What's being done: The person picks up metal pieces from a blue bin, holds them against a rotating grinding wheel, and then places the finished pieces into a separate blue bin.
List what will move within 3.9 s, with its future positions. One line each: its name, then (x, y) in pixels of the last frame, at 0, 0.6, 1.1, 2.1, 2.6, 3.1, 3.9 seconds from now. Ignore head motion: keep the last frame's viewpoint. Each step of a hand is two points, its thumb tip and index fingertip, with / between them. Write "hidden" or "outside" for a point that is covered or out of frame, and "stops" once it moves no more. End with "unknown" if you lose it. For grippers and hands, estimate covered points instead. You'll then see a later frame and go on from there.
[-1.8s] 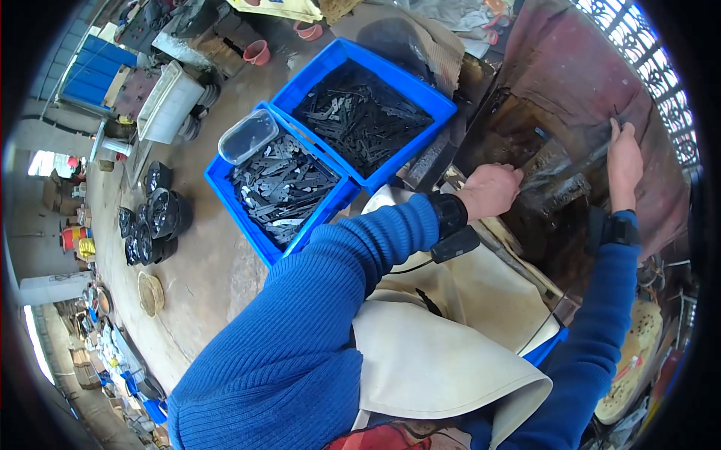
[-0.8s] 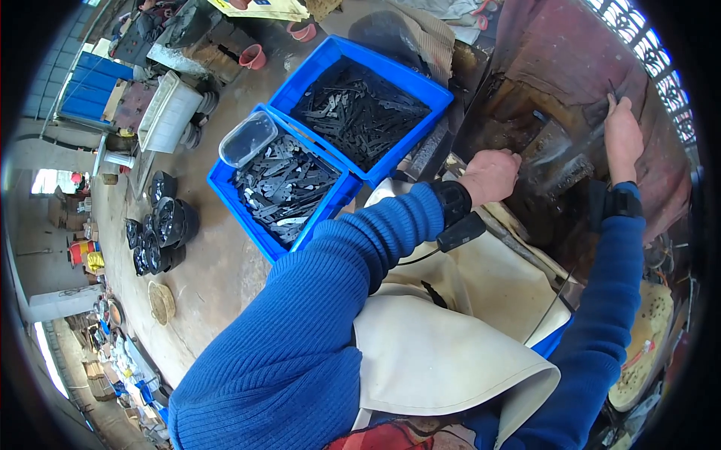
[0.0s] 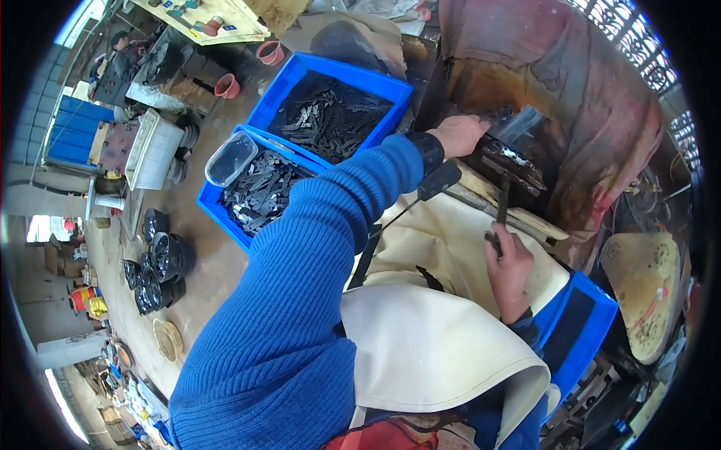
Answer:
black metal hand tool: (495, 242) (549, 208) (543, 168) (565, 180) (551, 170) (555, 171) (551, 186)
flat dark metal blade blank: (496, 117) (495, 136) (513, 175) hidden hidden hidden hidden
flat grey metal blade blank: hidden hidden hidden hidden hidden (262, 138) (496, 132)
left hand: (472, 134)/(480, 124) (472, 146)/(467, 149) (505, 181)/(503, 176) (263, 208)/(264, 205) (267, 187)/(267, 183) (252, 142)/(252, 135) (476, 134)/(486, 130)
right hand: (497, 237)/(503, 222) (531, 214)/(528, 207) (530, 165)/(533, 157) (557, 174)/(553, 169) (546, 176)/(540, 168) (544, 174)/(539, 166) (532, 188)/(531, 183)

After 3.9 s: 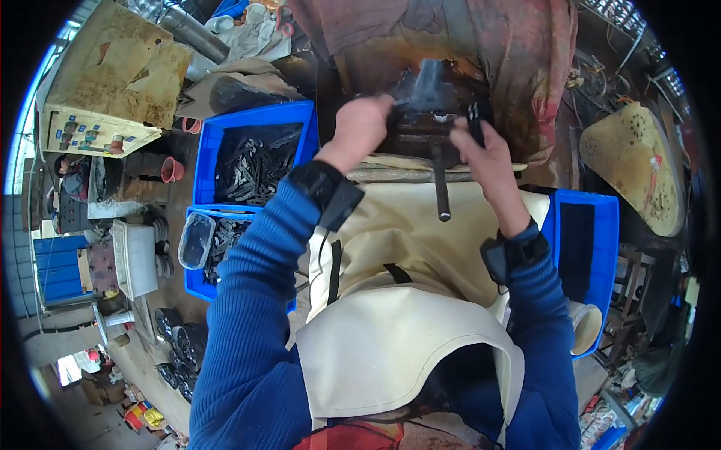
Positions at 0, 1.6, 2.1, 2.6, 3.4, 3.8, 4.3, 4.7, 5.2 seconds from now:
black metal hand tool: (475, 126) outside (473, 41) (496, 112) (479, 124) (464, 104) (486, 110) (496, 95) outside
hinged metal grinding jig with lever handle: (434, 135) (420, 87) (428, 84) (428, 84) (428, 84) (428, 84) (428, 84) (428, 84) (429, 78)
flat grey metal blade blank: (400, 102) (219, 237) hidden hidden hidden hidden hidden hidden hidden
flat grey metal blade blank: hidden hidden hidden hidden (226, 179) (327, 128) (409, 86) (384, 82) (380, 96)
left hand: (382, 116)/(390, 106) (224, 235)/(225, 229) (234, 256)/(234, 252) (258, 167)/(257, 167) (228, 179)/(229, 177) (303, 155)/(307, 140) (395, 116)/(410, 100) (372, 108)/(383, 103) (376, 124)/(383, 113)
right hand: (455, 139)/(454, 135) (469, 9)/(467, 1) (457, 33)/(452, 20) (483, 113)/(484, 103) (473, 128)/(466, 121) (462, 121)/(457, 116) (482, 125)/(479, 122) (489, 103)/(492, 111) outside

